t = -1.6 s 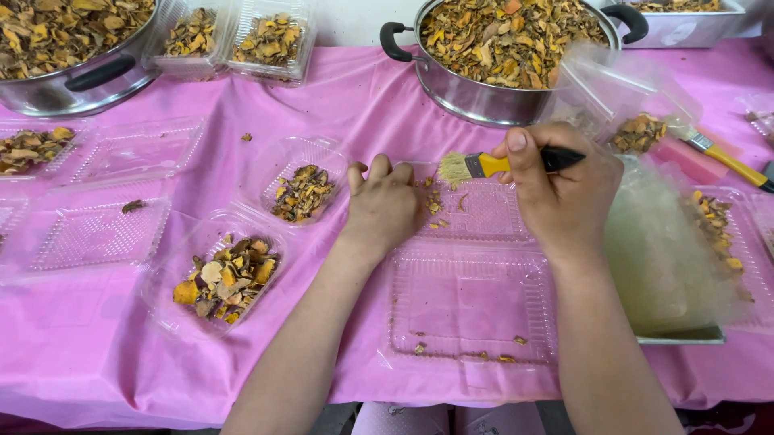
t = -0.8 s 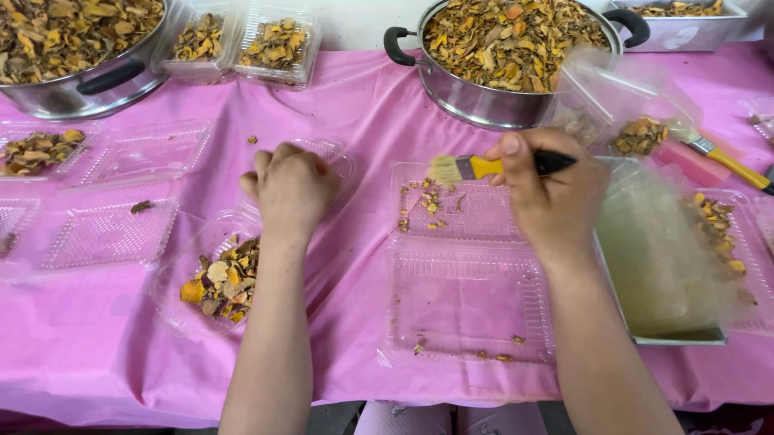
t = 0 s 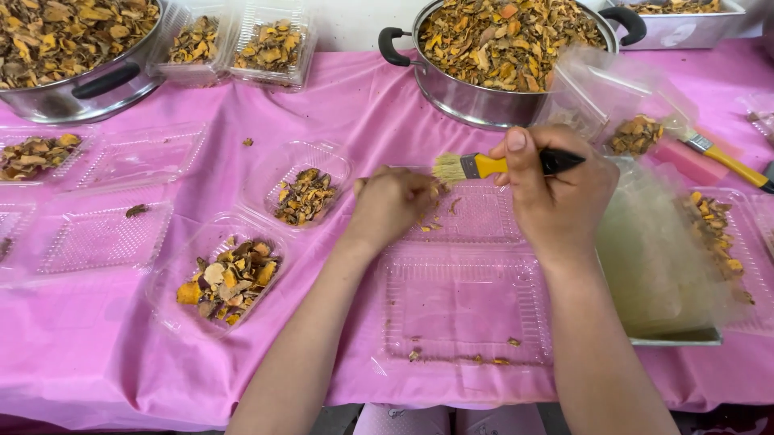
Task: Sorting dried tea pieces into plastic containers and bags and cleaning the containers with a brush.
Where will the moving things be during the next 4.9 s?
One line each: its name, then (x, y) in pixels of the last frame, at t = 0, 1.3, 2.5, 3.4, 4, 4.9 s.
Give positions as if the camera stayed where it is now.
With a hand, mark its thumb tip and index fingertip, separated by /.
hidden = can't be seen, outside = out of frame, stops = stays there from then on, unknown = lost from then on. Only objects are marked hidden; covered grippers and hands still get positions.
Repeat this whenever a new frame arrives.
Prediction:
left hand: (432, 197)/(434, 187) (424, 237)/(422, 220) (431, 233)/(429, 233) (362, 137)/(362, 129) (435, 236)/(436, 233) (404, 164)/(403, 138)
right hand: (512, 130)/(497, 156) (514, 126)/(502, 154) (504, 128)/(497, 156) (509, 130)/(486, 152) (533, 116)/(506, 139) (537, 134)/(509, 149)

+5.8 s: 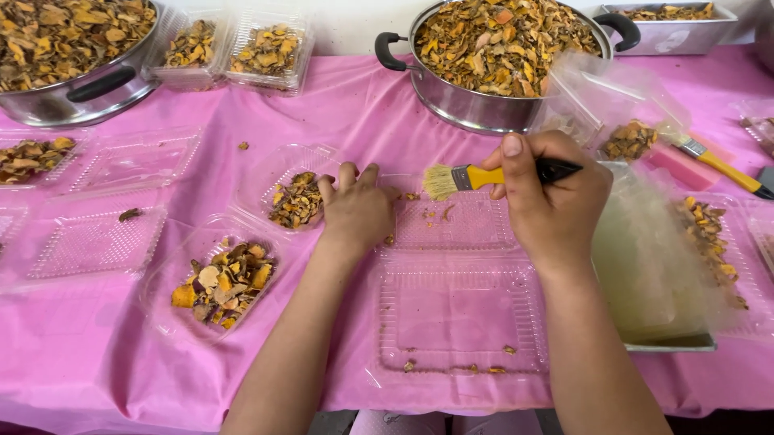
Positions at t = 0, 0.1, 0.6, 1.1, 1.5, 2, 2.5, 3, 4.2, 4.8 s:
paintbrush with yellow and black handle: (495, 175) (493, 176) (495, 176) (493, 179) (500, 177) (493, 181) (473, 188) (493, 178) (499, 180) (504, 176)
left hand: (392, 205)/(392, 203) (391, 204)/(391, 206) (387, 198)/(388, 199) (379, 215)/(379, 219) (382, 221)/(384, 222) (380, 222)/(383, 222) (394, 191)/(400, 183) (324, 163)/(324, 168) (409, 216)/(403, 213) (431, 208)/(417, 213)
right hand: (512, 134)/(494, 161) (511, 134)/(493, 161) (515, 133)/(496, 163) (508, 133)/(493, 164) (515, 130)/(499, 161) (506, 135)/(494, 166) (494, 152)/(480, 183) (518, 140)/(493, 162) (524, 138)/(506, 163) (526, 134)/(509, 160)

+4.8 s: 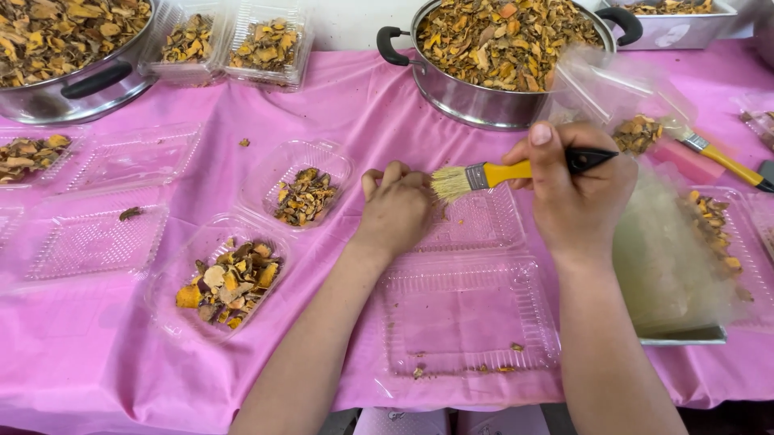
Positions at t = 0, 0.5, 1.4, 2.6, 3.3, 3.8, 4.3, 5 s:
paintbrush with yellow and black handle: (515, 170) (527, 167) (528, 166) (503, 171) (511, 171) (512, 170) (482, 178) (489, 179)
left hand: (436, 204)/(421, 209) (433, 207)/(424, 215) (439, 216)/(440, 227) (378, 217)/(382, 225) (374, 222)/(380, 216) (402, 209)/(404, 207) (400, 196)/(402, 150) (348, 195)/(356, 173)
right hand: (539, 127)/(519, 154) (553, 123)/(533, 153) (557, 120)/(540, 154) (517, 135)/(508, 156) (527, 131)/(512, 154) (534, 125)/(516, 151) (504, 152)/(479, 162) (497, 145)/(482, 169)

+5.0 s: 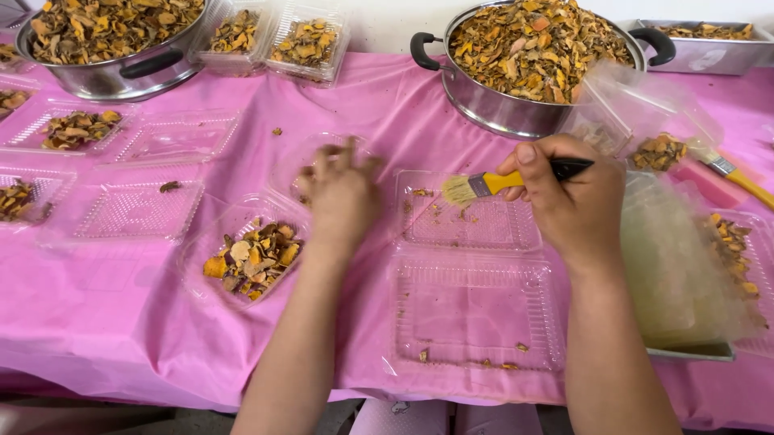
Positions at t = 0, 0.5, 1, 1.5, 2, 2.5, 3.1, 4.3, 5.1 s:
paintbrush with yellow and black handle: (510, 179) (509, 184) (497, 182) (521, 164) (531, 164) (538, 161) (539, 170) (522, 161) (537, 158)
left hand: (371, 189)/(381, 169) (431, 210)/(428, 203) (413, 146)/(422, 141) (341, 154)/(342, 150) (449, 196)/(452, 198) (462, 175)/(461, 175) (428, 152)/(432, 147) (448, 229)/(455, 222) (419, 231)/(419, 238)
right hand: (521, 147)/(504, 170) (511, 151)/(501, 174) (507, 152)/(494, 171) (546, 136)/(518, 151) (555, 134)/(529, 152) (563, 136)/(541, 153) (580, 152)/(560, 163) (550, 143)/(531, 157) (570, 139)/(552, 150)

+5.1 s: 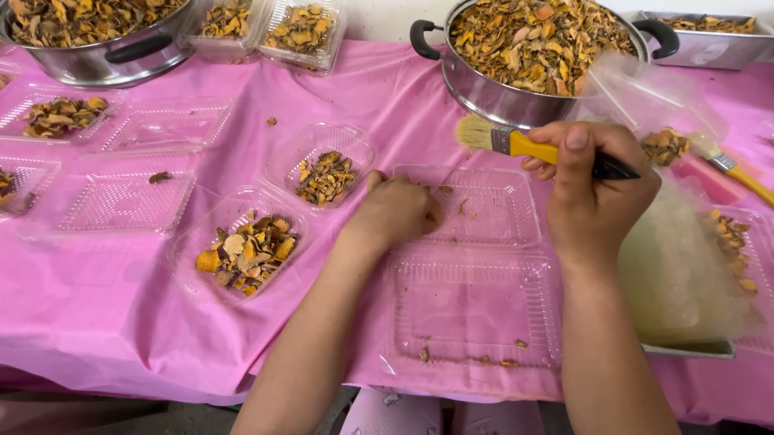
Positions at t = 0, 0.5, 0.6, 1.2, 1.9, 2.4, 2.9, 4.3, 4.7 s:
paintbrush with yellow and black handle: (541, 150) (547, 150) (546, 149) (551, 149) (556, 152) (517, 172) (534, 166) (525, 170) (526, 171)
left hand: (416, 224)/(416, 232) (426, 235)/(433, 241) (423, 225)/(427, 240) (430, 237)/(428, 234) (431, 145)/(438, 141) (432, 160)/(425, 122) (328, 147)/(342, 129) (443, 188)/(429, 197) (413, 203)/(423, 199)
right hand: (576, 130)/(555, 142) (582, 129)/(559, 142) (580, 128)/(558, 139) (584, 126)/(558, 139) (623, 140)/(591, 149) (548, 146)/(518, 158) (570, 137)/(538, 153) (549, 140)/(526, 156) (549, 140)/(527, 156)

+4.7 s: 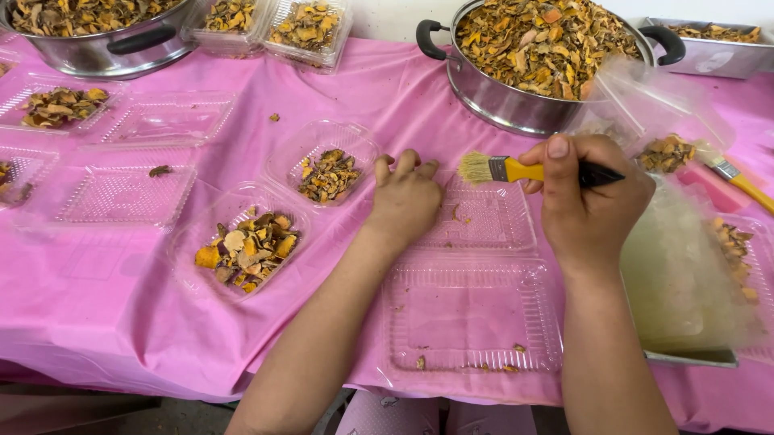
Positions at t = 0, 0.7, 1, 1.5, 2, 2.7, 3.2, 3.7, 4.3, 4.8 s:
paintbrush with yellow and black handle: (532, 172) (543, 167) (539, 170) (541, 159) (500, 166) (529, 162) (530, 163) (505, 172) (538, 166) (533, 169)
left hand: (415, 201)/(426, 198) (436, 187)/(441, 192) (407, 198)/(413, 202) (441, 161)/(448, 158) (426, 146)/(432, 150) (419, 207)/(425, 220) (413, 214)/(421, 216) (428, 160)/(432, 164) (310, 166)/(323, 152) (405, 193)/(400, 197)
right hand: (557, 140)/(534, 156) (573, 135)/(548, 154) (567, 136)/(542, 156) (584, 141)/(563, 153) (523, 149)/(498, 153) (554, 135)/(528, 148) (553, 135)/(531, 152) (531, 145)/(504, 157) (572, 132)/(547, 151) (562, 134)/(535, 155)

